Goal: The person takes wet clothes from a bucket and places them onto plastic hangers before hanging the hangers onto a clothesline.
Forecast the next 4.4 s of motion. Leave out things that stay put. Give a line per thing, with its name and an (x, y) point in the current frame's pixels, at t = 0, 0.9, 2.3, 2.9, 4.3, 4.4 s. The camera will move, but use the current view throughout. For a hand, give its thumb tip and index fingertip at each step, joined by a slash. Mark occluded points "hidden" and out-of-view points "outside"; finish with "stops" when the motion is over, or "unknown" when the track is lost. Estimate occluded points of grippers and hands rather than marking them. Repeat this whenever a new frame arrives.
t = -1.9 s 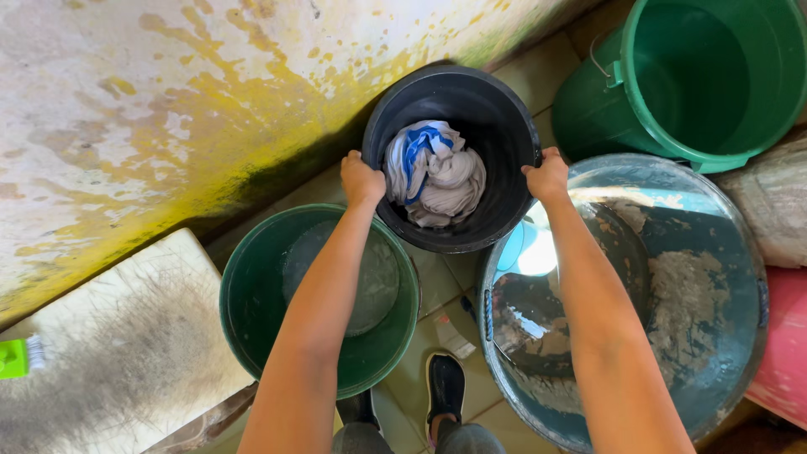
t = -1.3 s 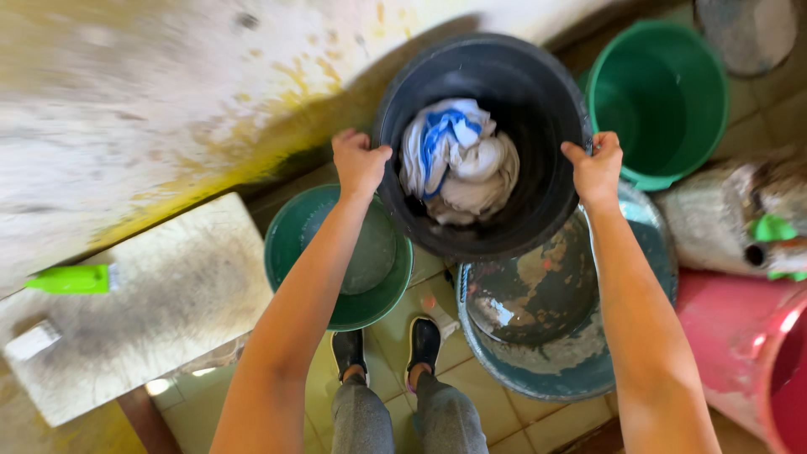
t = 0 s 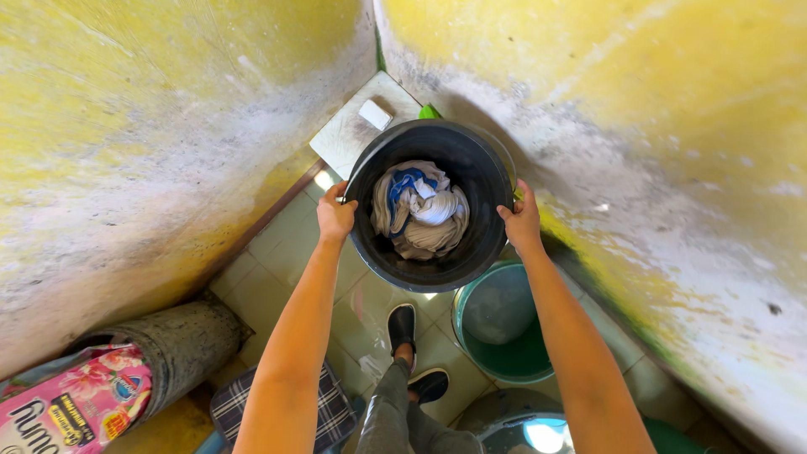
black plastic bucket: (432, 206) (419, 180) (405, 261) stops
white tank top: (432, 207) (429, 185) outside outside outside outside
left hand: (354, 202)/(344, 184) (368, 215)/(356, 180) outside outside outside outside
right hand: (500, 210)/(517, 185) (434, 201)/(444, 190) (56, 453)/(68, 445) outside outside outside

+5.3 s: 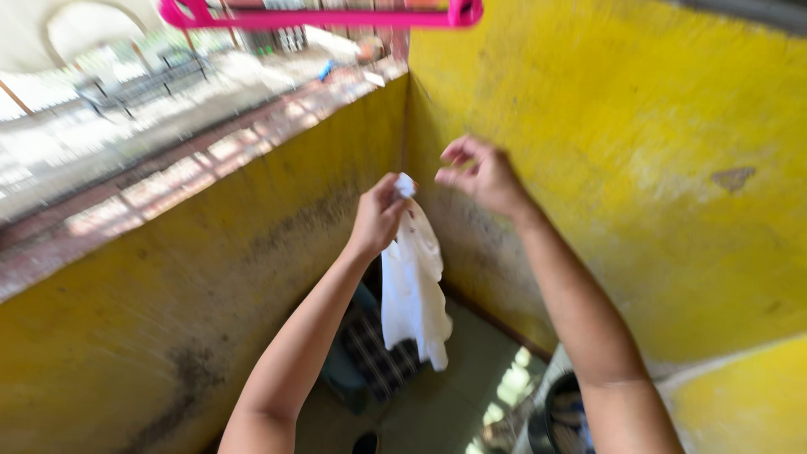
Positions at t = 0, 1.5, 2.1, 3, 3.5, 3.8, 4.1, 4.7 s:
white tank top: (414, 280) (414, 276) (555, 311) (514, 308) (539, 323) (557, 322) (532, 328) (523, 326)
pink plastic hanger: hidden (513, 136) (694, 291) (684, 321) (662, 301) (712, 289) (685, 258) (554, 269)
left hand: (409, 197)/(411, 187) (470, 170)/(469, 176) (526, 212)/(527, 211) (576, 247)/(587, 221) (576, 265)/(570, 257) (600, 259)/(604, 248) (579, 244)/(583, 232) (489, 243)/(494, 236)
right hand: (440, 174)/(447, 158) (530, 167)/(527, 174) (689, 310)/(703, 316) (738, 344)/(739, 348) (693, 309)/(707, 319) (585, 327)/(604, 331) (558, 334)/(558, 329) (605, 340)/(609, 341)

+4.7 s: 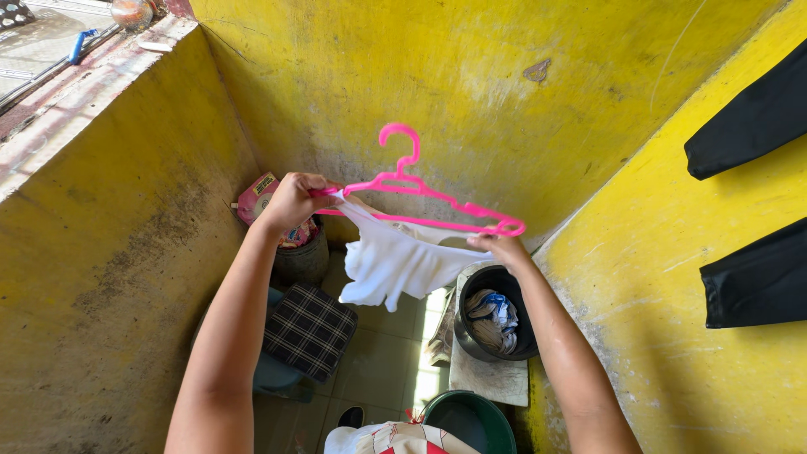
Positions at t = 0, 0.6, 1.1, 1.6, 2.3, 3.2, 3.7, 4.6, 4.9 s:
white tank top: (401, 262) (425, 274) (402, 262) (391, 270) (327, 221) (254, 37) (82, 146) (148, 133) (148, 133)
pink plastic hanger: (403, 202) (412, 205) (415, 199) (404, 195) (314, 111) outside outside hidden hidden
left hand: (337, 200)/(339, 191) (350, 208)/(354, 193) (358, 200)/(355, 189) (340, 198)/(340, 190) (186, 115)/(176, 96) outside outside outside outside
right hand: (470, 242)/(474, 242) (487, 210)/(492, 212) (463, 208)/(471, 204) (454, 204)/(460, 193) (344, 104)/(347, 90) outside outside outside outside

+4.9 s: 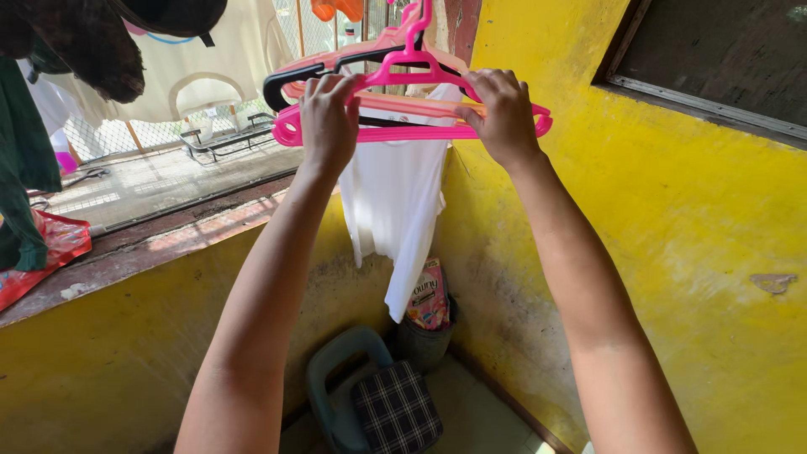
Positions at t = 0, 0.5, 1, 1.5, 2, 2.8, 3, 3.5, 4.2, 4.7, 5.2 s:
white and blue T-shirt: outside outside outside outside outside outside outside outside outside (447, 416) (411, 436)
pink plastic hanger: (411, 101) (529, 61) (752, 404) outside outside outside outside (716, 411) (548, 363) (499, 321) (543, 406)
left hand: (360, 101)/(360, 75) (423, 111)/(423, 59) (667, 396)/(716, 390) outside outside outside (575, 441)/(579, 448) (544, 447)/(567, 406) (483, 378)/(495, 385) (397, 371)/(410, 362) (411, 373)/(436, 348)
right hand: (458, 112)/(469, 79) (576, 64)/(581, 54) outside outside outside outside outside (631, 431)/(636, 433) (497, 428)/(502, 410) (500, 369)/(504, 376) (583, 418)/(585, 423)

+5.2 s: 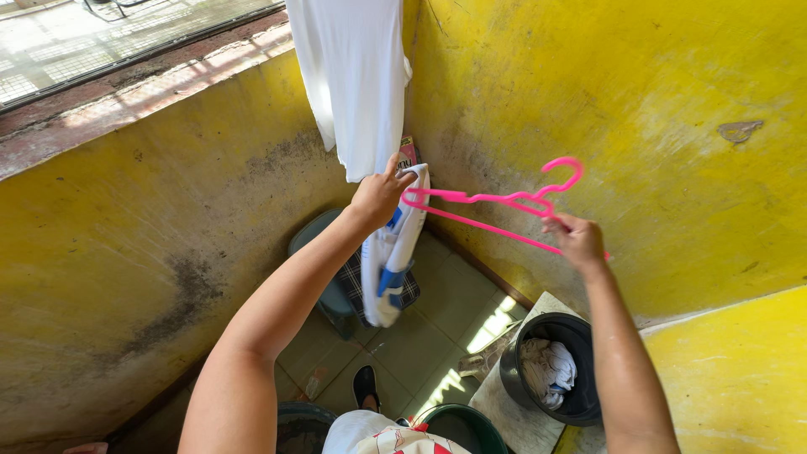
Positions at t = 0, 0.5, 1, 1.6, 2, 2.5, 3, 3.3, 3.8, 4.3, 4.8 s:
white and blue T-shirt: (392, 250) (376, 249) (391, 262) (379, 244) (384, 238) (363, 262) (378, 247) (381, 238) (400, 253) (425, 237) (429, 228)
pink plastic hanger: (511, 217) (447, 206) (471, 194) (379, 180) (349, 176) (346, 190) (369, 189) (383, 186) (402, 185) (428, 166) (435, 157)
left hand: (389, 195)/(412, 171) (390, 200)/(410, 178) (433, 188)/(422, 180) (344, 170)/(340, 171) (319, 173)/(317, 176) (323, 185)/(307, 186) (343, 184)/(327, 180) (339, 186)/(343, 171) (337, 184)/(343, 183) (315, 182)/(319, 186) (350, 195)/(351, 203)
right hand: (545, 219)/(546, 228) (471, 204)/(486, 206) (437, 220)/(452, 211) (462, 228)/(444, 221) (484, 203)/(467, 203) (469, 216)/(464, 218) (430, 207)/(430, 193) (431, 193)/(434, 186) (454, 188)/(458, 184) (480, 170)/(486, 166) (477, 163)/(486, 162)

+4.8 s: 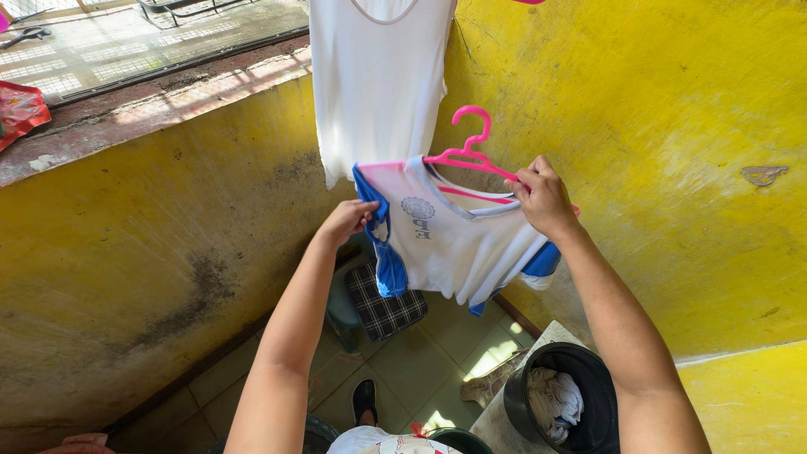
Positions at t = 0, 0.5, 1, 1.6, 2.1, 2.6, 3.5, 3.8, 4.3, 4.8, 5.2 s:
white and blue T-shirt: (451, 242) (430, 230) (442, 242) (447, 222) (463, 197) (458, 200) (430, 184) (440, 160) (423, 47) (409, 76) (442, 55)
pink plastic hanger: (464, 174) (474, 166) (435, 169) (464, 128) (482, 114) (482, 117) (414, 56) outside outside outside outside
bunch of plastic hangers: outside outside outside outside outside outside (95, 11) (74, 7) (220, 2) outside (292, 16)
left hand: (374, 203)/(374, 211) (324, 178)/(319, 177) (420, 181)/(406, 152) outside outside outside (161, 31)/(180, 50) (121, 21)/(141, 39) outside/(247, 6) outside/(282, 5) (292, 8)/(308, 18)
right hand: (505, 183)/(515, 182) (513, 183)/(522, 186) (478, 169)/(480, 160) (508, 120)/(512, 117) (523, 109)/(529, 107) (523, 109)/(528, 106) (471, 42)/(474, 35) (516, 2)/outside outside outside outside

